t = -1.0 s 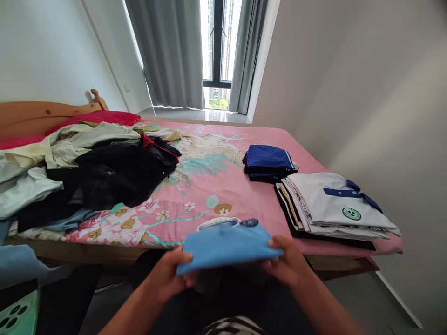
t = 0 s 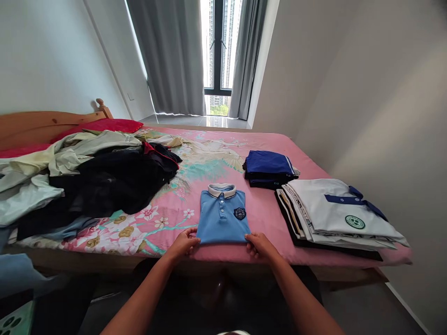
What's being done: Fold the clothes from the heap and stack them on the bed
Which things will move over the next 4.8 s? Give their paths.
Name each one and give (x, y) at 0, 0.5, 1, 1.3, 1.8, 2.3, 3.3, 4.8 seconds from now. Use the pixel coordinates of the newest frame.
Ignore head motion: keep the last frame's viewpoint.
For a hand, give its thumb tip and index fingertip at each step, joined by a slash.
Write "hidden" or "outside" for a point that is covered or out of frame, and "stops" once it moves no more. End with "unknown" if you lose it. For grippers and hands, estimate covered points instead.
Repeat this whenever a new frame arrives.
light blue polo shirt: (223, 217) (221, 235) stops
left hand: (204, 239)/(200, 230) (194, 230)/(193, 235) (204, 225)/(194, 235) (200, 227)/(193, 235) (198, 229)/(195, 235) (202, 229)/(194, 234) (201, 229)/(192, 237) (212, 232)/(215, 228)
right hand: (244, 235)/(247, 240) (250, 240)/(250, 243) (231, 252)/(227, 245) (223, 257)/(222, 237) (225, 254)/(226, 237) (232, 255)/(230, 243) (244, 250)/(243, 240) unknown

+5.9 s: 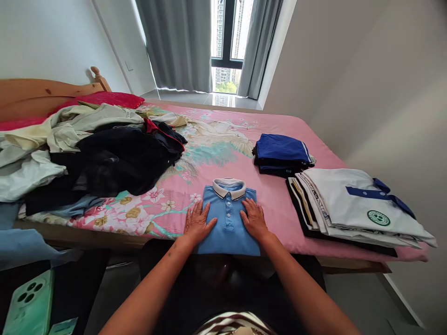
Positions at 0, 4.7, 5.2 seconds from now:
light blue polo shirt: (228, 221) (372, 185) (371, 186)
left hand: (215, 217)/(209, 202) (341, 180)/(341, 174) (359, 194)/(335, 170)

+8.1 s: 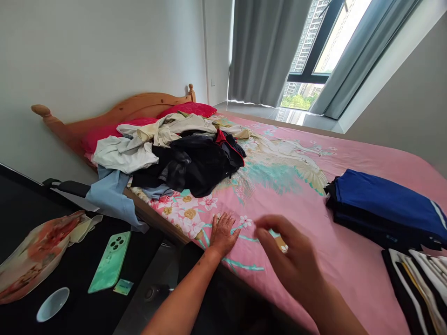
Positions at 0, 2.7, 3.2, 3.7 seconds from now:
black T-shirt with orange print: (199, 158) (281, 288) (266, 247) (266, 247)
left hand: (239, 228)/(237, 219) (181, 244)/(194, 238) (206, 206)/(211, 206) (222, 228)/(220, 221)

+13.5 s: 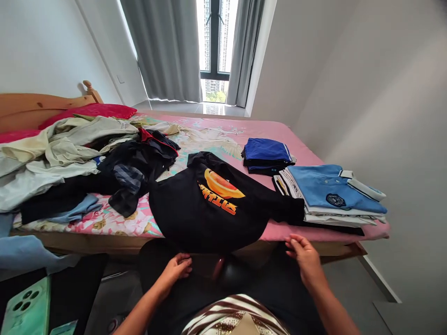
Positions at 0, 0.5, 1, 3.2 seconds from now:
black T-shirt with orange print: (213, 203) (210, 205) (196, 207) (203, 211)
left hand: (195, 255)/(192, 256) (209, 257)/(211, 253) (145, 254)/(146, 247) unknown
right hand: (290, 239)/(290, 236) (276, 216)/(270, 208) (260, 220)/(255, 221) (292, 250)/(292, 247)

